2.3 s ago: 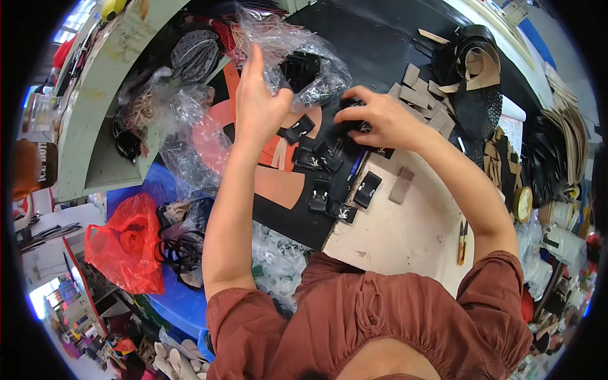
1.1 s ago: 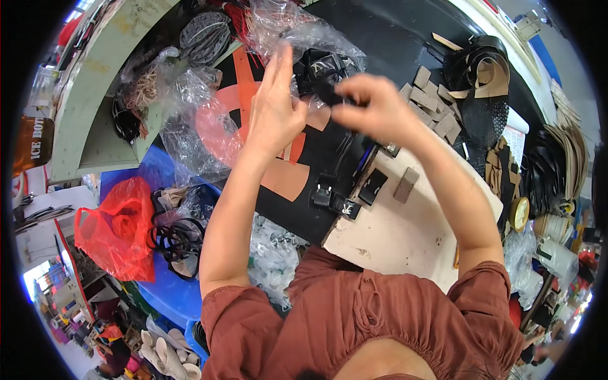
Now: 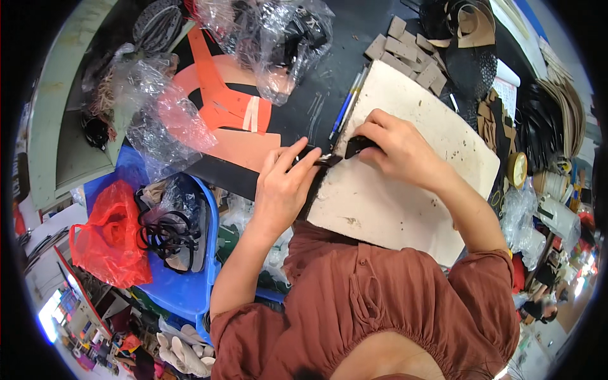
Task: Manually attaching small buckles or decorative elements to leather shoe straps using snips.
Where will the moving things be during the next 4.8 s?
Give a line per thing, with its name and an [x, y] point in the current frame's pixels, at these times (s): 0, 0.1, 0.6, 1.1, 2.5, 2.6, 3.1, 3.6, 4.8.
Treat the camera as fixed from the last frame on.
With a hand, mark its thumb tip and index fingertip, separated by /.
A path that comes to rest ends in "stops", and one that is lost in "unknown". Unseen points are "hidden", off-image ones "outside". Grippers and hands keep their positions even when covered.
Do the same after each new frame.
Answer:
clear plastic bag of black strap pieces: [290, 43] [290, 43] [290, 43] outside [303, 110] [334, 76] [289, 218] [238, 281] [189, 249]
black buckled strap piece: [359, 145] [373, 113] hidden hidden hidden hidden hidden hidden hidden
pair of black buckled strap pieces: [323, 161] [326, 161] [334, 53] hidden hidden hidden hidden hidden hidden
left hand: [317, 177]/[317, 153] [315, 168]/[318, 149] [326, 67]/[320, 57] outside/[195, 2] [343, 86]/[346, 70] [356, 100]/[361, 88] [173, 171]/[177, 166] [188, 234]/[176, 227] [160, 206]/[148, 193]
right hand: [370, 149]/[360, 135] [359, 118]/[355, 104] [325, 35]/[331, 29] outside unknown

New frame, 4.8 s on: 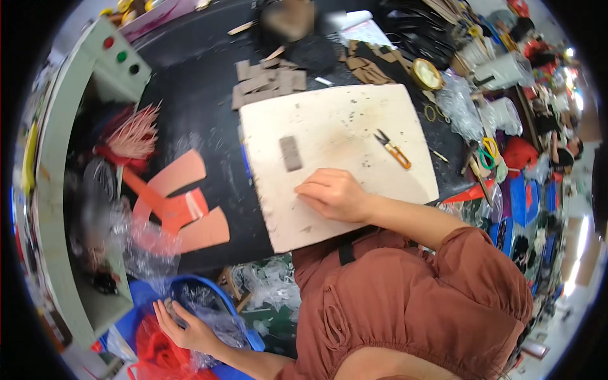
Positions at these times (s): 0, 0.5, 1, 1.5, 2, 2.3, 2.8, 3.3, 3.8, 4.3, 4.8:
clear plastic bag for metal buckles: [147, 247] [147, 247] [147, 247] [127, 208] [353, 160] [357, 162] [351, 123] [332, 127] [388, 62] [438, 34] [391, 32]
pile of metal buckles: hidden hidden hidden hidden [378, 138] [372, 143] [336, 102] [322, 124] [368, 100] [381, 119] [375, 116]
orange-handled thread snips: [393, 150] [393, 136] [397, 139] [402, 142] stops
left hand: [172, 306]/[159, 302] [259, 207]/[252, 193] [196, 229]/[178, 229] [81, 227]/[81, 209] [303, 192]/[316, 169] [325, 188]/[317, 165] [360, 126]/[342, 97] [327, 77]/[329, 77] outside/[341, 3] outside outside
right hand: [307, 197]/[303, 192] [398, 147]/[398, 138] [385, 128]/[379, 121] [325, 146]/[319, 142] [387, 106]/[368, 118] [399, 121]/[394, 117] [400, 107]/[406, 109] [378, 119]/[372, 109] [465, 40]/[465, 32] [512, 2]/[505, 4] [489, 106]/[488, 101]

